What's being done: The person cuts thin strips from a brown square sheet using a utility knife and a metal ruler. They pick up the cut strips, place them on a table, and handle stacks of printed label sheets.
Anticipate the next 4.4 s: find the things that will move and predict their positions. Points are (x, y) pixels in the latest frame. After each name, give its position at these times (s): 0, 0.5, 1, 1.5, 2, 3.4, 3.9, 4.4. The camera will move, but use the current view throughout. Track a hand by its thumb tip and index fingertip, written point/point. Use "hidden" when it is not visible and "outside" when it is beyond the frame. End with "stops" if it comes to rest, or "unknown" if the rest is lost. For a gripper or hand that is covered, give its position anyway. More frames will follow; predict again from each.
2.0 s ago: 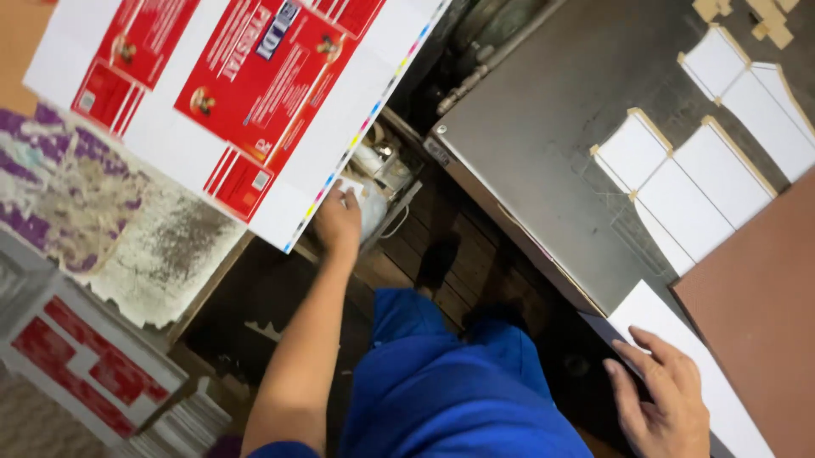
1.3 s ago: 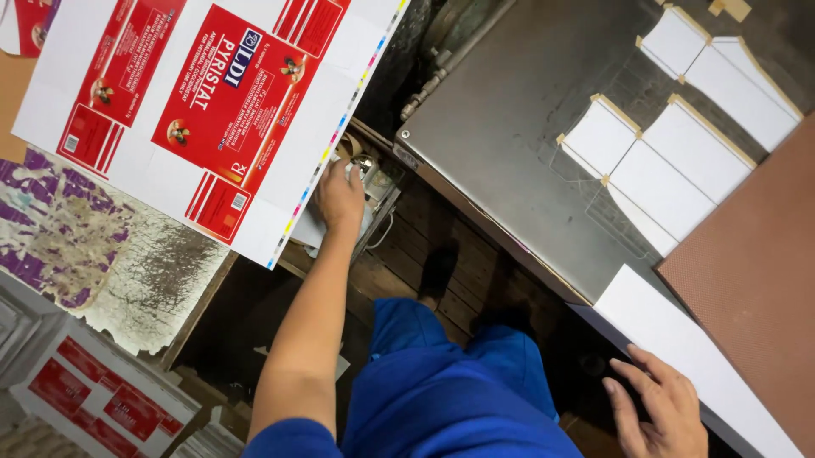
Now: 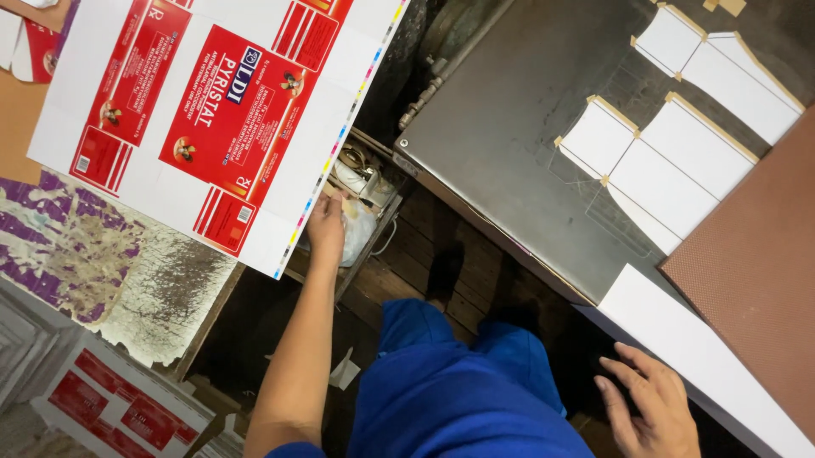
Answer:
tan paper tape strip: (335, 192) (352, 198) (347, 208) (344, 208) hidden (356, 178) (354, 166) (740, 415)
left hand: (337, 195)/(343, 191) (355, 201)/(358, 197) (349, 209)/(348, 202) (346, 208)/(345, 204) (341, 155)/(327, 151) (355, 208)/(365, 181) (357, 199)/(365, 174) unknown
right hand: (600, 382)/(608, 362) (596, 386)/(602, 364) (588, 384)/(594, 362) (590, 382)/(594, 359) (605, 391)/(611, 371) (592, 394)/(595, 370) (601, 404)/(608, 381) (762, 457)/(735, 382)

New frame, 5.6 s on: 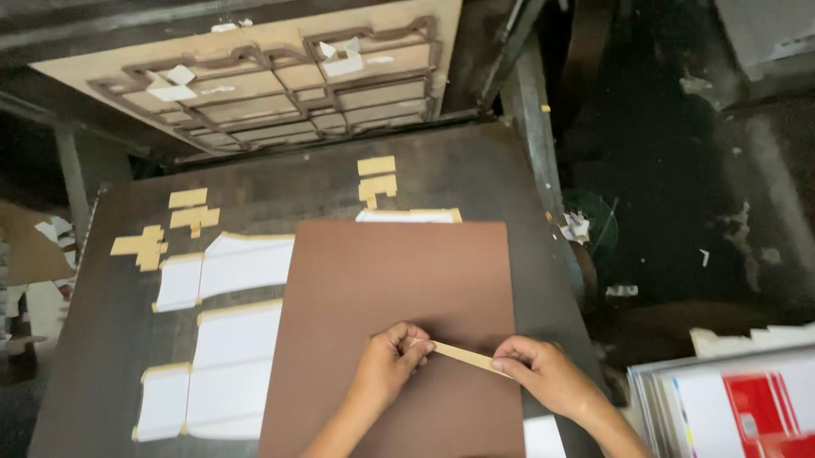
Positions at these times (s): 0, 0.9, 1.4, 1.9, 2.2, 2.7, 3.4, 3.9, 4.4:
tan paper tape strip: (463, 356) (391, 133) (393, 140) (396, 138) (397, 136) (425, 140) (559, 431) outside outside
left hand: (429, 345)/(427, 344) (364, 141)/(360, 144) (367, 146)/(367, 147) (370, 145)/(369, 147) (371, 144)/(371, 146) (386, 157)/(388, 144) (502, 388)/(495, 381) outside outside
right hand: (496, 360)/(496, 363) (418, 122)/(417, 126) (421, 140)/(422, 138) (424, 133)/(423, 135) (426, 132)/(424, 133) (462, 130)/(462, 132) outside outside outside

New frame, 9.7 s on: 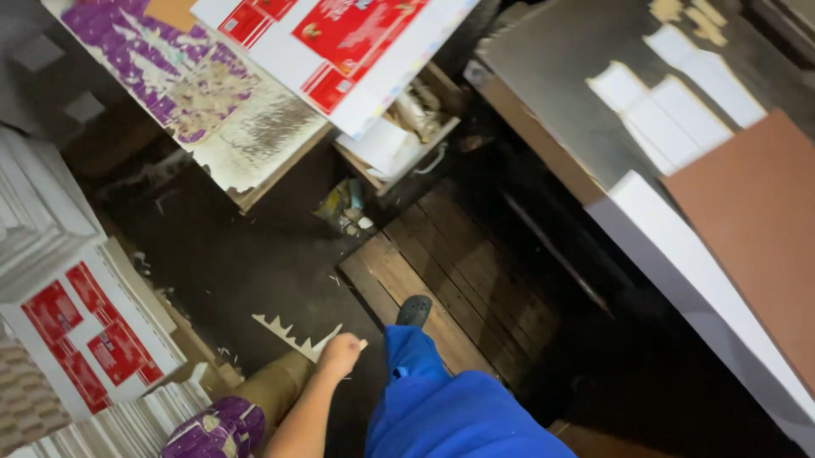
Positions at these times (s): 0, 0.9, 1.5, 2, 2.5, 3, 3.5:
tan paper tape strip: (362, 343) (333, 307) (353, 170) (410, 229) (472, 291) (534, 354) (513, 367)
left hand: (358, 344)/(359, 346) (331, 309)/(333, 312) (343, 165)/(347, 163) unknown

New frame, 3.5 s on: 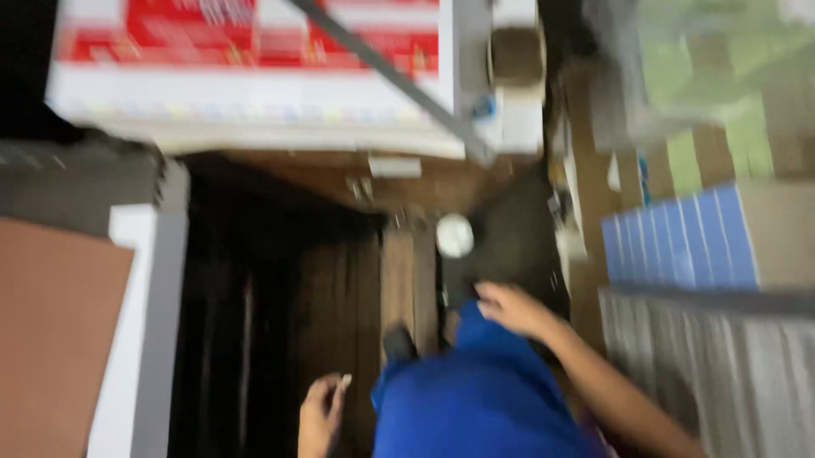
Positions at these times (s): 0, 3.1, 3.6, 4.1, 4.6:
tan paper tape strip: (345, 380) (609, 48) (550, 10) stops
red and black utility knife: hidden hidden outside (551, 1) (552, 4)
left hand: (344, 383)/(340, 381) (619, 51)/(610, 52) (557, 13)/(547, 18) (554, 13)/(558, 21) (554, 14)/(558, 22)

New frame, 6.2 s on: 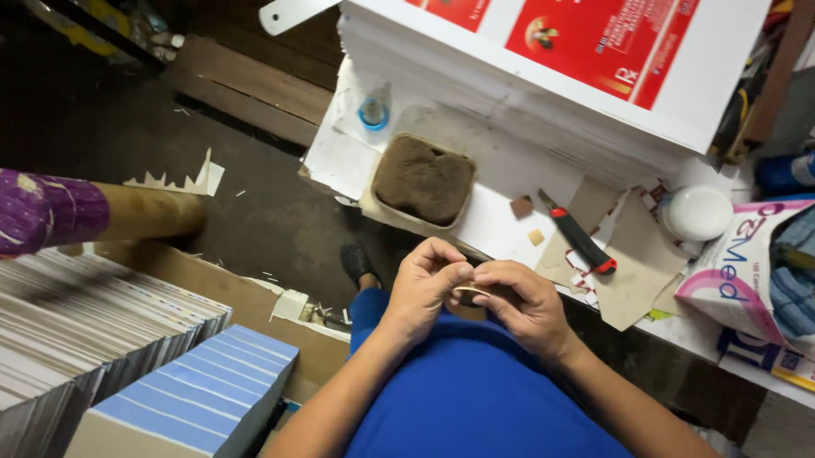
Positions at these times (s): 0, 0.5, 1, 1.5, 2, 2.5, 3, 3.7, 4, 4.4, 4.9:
tan paper tape strip: (469, 290) (444, 217) (432, 152) (436, 153) (437, 150) (433, 159) (426, 167) (423, 225) (418, 237) (404, 265) (285, 81)
left hand: (465, 266)/(459, 262) (387, 261)/(389, 252) (313, 239)/(313, 231) (279, 253)/(277, 247) (270, 242)/(270, 236) (277, 247)/(277, 241) (281, 251)/(279, 246) (277, 262)/(275, 256) (268, 255)/(267, 248) (235, 217)/(234, 211) (204, 131)/(203, 96)
right hand: (482, 305)/(480, 282) (481, 183)/(480, 176) (425, 207)/(423, 187) (410, 240)/(422, 178) (415, 233)/(423, 177) (421, 236)/(419, 187) (418, 228)/(415, 182) (416, 231)/(414, 182) (406, 233)/(409, 183) (417, 239)/(411, 209) (234, 84)/(236, 79)

